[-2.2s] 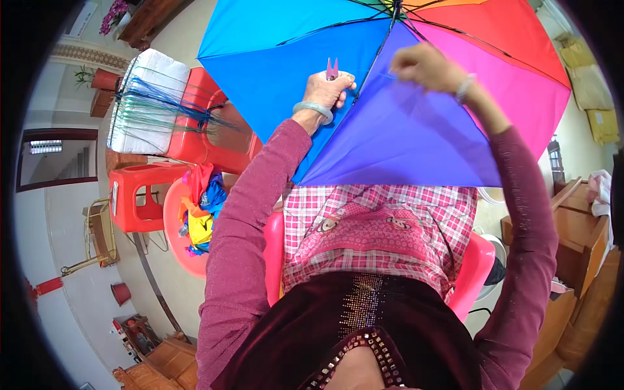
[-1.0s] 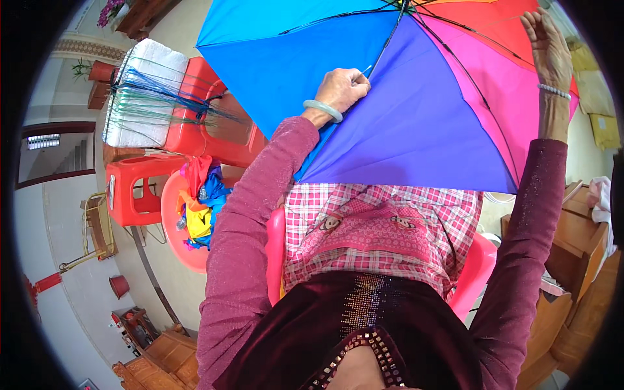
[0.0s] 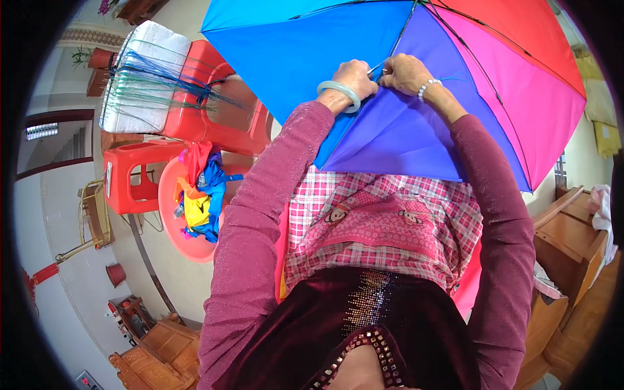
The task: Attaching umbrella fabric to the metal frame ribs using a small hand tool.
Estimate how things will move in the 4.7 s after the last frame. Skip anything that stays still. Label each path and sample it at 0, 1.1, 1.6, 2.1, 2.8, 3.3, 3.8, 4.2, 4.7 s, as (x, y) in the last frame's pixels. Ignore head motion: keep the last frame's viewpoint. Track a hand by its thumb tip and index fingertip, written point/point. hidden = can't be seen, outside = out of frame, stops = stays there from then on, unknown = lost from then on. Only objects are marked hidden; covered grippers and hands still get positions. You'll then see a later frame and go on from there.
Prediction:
rainbow umbrella: (400, 49) (385, 58) (381, 57) (396, 59) (400, 64) (403, 90) (426, 119) (429, 134) (435, 137)
small thread snips: (372, 70) (356, 85) (361, 86) (372, 79) (395, 85) (400, 105) (401, 143) (404, 142) (415, 140)
needle with thread: (382, 70) (371, 86) (369, 85) hidden hidden hidden hidden hidden (435, 142)
left hand: (373, 87)/(365, 77) (346, 94)/(344, 87) (351, 87)/(348, 87) (363, 82)/(357, 82) (397, 96)/(379, 93) (388, 110)/(385, 111) (403, 148)/(399, 151) (414, 148)/(416, 152) (425, 146)/(425, 151)
right hand: (384, 77)/(389, 73) (370, 83)/(374, 85) (372, 82)/(376, 87) (423, 43)/(422, 46) (546, 117)/(546, 117) (577, 145)/(577, 140) (444, 133)/(442, 133) (439, 143)/(436, 139) (440, 148)/(438, 147)

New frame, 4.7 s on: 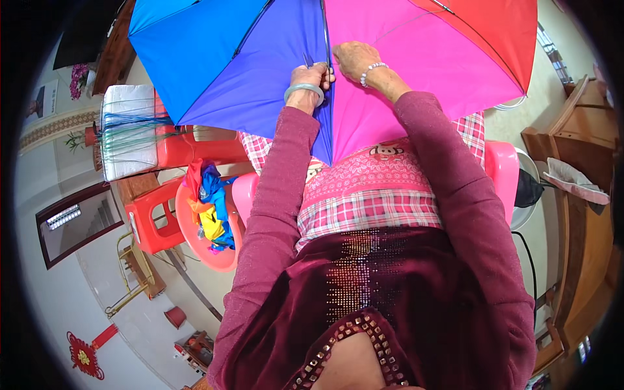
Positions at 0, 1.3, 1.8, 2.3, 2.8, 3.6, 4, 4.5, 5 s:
rainbow umbrella: (330, 49) (365, 39) (360, 35) (316, 46) (319, 43) (315, 42) (321, 48) (333, 44) (343, 43)
small thread snips: (308, 64) (340, 54) (341, 49) (303, 61) (298, 65) (295, 66) (291, 70) (305, 62) (310, 61)
needle with thread: (332, 54) hidden (363, 44) hidden hidden (319, 58) (327, 66) (339, 60) (349, 59)
left hand: (325, 64)/(328, 68) (354, 53)/(358, 56) (355, 50)/(359, 56) (320, 53)/(321, 65) (317, 65)/(317, 69) (314, 64)/(317, 68) (308, 67)/(313, 71) (319, 60)/(326, 65) (327, 57)/(331, 62)

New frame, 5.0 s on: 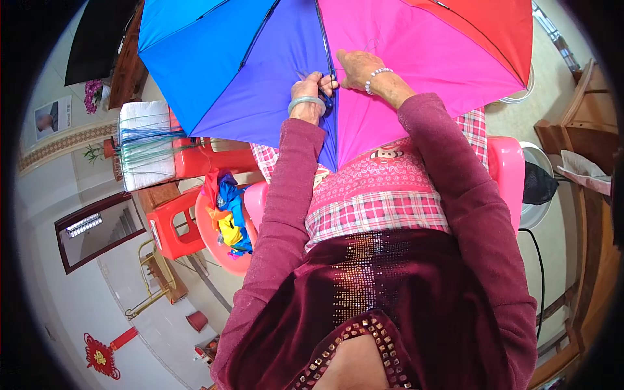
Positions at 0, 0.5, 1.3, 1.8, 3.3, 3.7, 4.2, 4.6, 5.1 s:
rainbow umbrella: (330, 57) (322, 62) (299, 64) (287, 61) (279, 70) (290, 68) (304, 67) (309, 64) (307, 60)
small thread snips: (302, 77) (306, 75) (280, 90) (281, 89) (279, 96) (284, 91) (295, 87) stops
needle with thread: (336, 72) (324, 60) (314, 78) (290, 73) (270, 49) (287, 59) (309, 71) hidden hidden
left hand: (317, 72)/(322, 75) (317, 74)/(321, 79) (296, 87)/(294, 91) (298, 96)/(298, 96) (290, 99)/(291, 102) (296, 93)/(297, 95) (309, 88)/(311, 90) (312, 82)/(313, 84) (308, 86)/(304, 89)
right hand: (348, 79)/(348, 63) (333, 62)/(340, 64) (316, 68)/(319, 68) (299, 66)/(300, 69) (268, 43)/(274, 41) outside (314, 72)/(317, 69) (326, 52)/(334, 50) (330, 77)/(336, 78)

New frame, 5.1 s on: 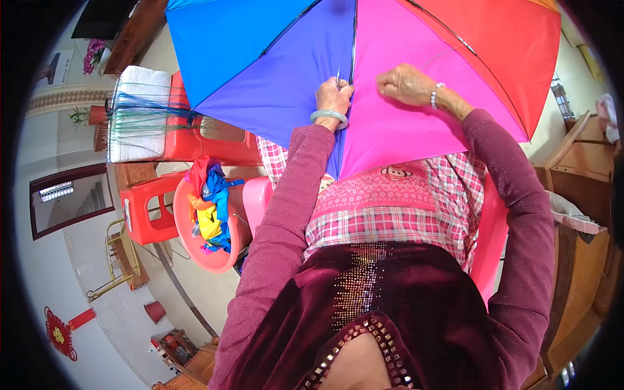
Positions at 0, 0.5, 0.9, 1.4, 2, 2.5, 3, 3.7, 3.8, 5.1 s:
rainbow umbrella: (357, 60) (357, 60) (353, 67) (333, 72) (326, 71) (337, 67) (334, 63) (333, 63) (330, 63) (336, 53)
small thread snips: (338, 79) (349, 69) (340, 78) (293, 79) (302, 80) (317, 72) (324, 70) (292, 64) (291, 65) (324, 50)
needle with thread: hidden hidden hidden (338, 72) (332, 85) hidden hidden (317, 67) (315, 70) hidden
left hand: (351, 86)/(346, 87) (356, 78)/(350, 72) (352, 79)/(349, 75) (312, 75)/(313, 77) (315, 77)/(315, 81) (331, 80)/(322, 84) (329, 81)/(321, 81) (307, 58)/(309, 62) (304, 59)/(306, 63) (329, 60)/(329, 61)
right hand: (384, 83)/(387, 86) (492, 12)/(492, 13) (532, 26)/(529, 19) (345, 67)/(344, 64) (338, 71)/(339, 75) (444, 18)/(447, 16) (492, 6)/(495, 5) (324, 74)/(324, 72) (321, 66)/(320, 65) unknown

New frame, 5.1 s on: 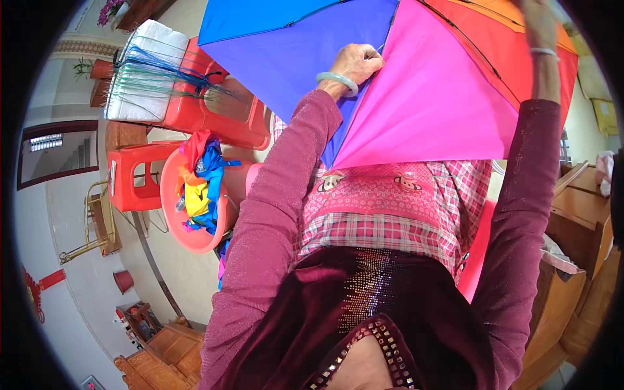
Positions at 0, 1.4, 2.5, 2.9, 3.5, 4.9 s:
rainbow umbrella: (388, 57) (373, 61) (392, 17) (369, 28) (363, 60) (404, 79)
small thread snips: (377, 51) (354, 68) (318, 43) (366, 48) (366, 75) (384, 82)
left hand: (380, 61)/(378, 62) (340, 72)/(340, 71) (313, 49)/(307, 43) (372, 63)/(351, 64) (355, 82)/(352, 85) (397, 89)/(396, 95)

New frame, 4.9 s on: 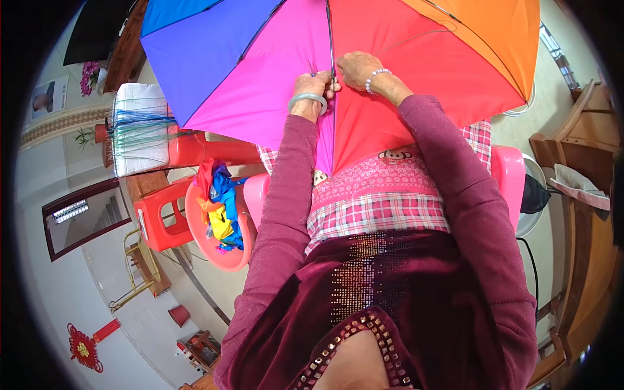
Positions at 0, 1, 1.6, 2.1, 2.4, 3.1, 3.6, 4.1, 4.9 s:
rainbow umbrella: (333, 58) (338, 58) (353, 49) (338, 47) (321, 54) (318, 56) (315, 56) (316, 60) (324, 57)
small thread snips: (313, 71) (312, 70) (324, 64) (316, 67) (304, 70) (297, 74) (292, 77) (286, 81) (300, 74)
needle with thread: (336, 65) (344, 67) (357, 62) (347, 61) (341, 60) (326, 59) (318, 72) (324, 77) (332, 72)
left hand: (329, 72)/(331, 78) (327, 68)/(329, 72) (341, 64)/(344, 68) (330, 63)/(334, 69) (319, 66)/(321, 75) (312, 76)/(314, 80) (311, 75)/(312, 80) (302, 80)/(307, 82) (315, 72)/(316, 75)
right hand: (349, 70)/(345, 69) (351, 65)/(349, 69) (365, 63)/(365, 66) (354, 44)/(354, 44) unknown

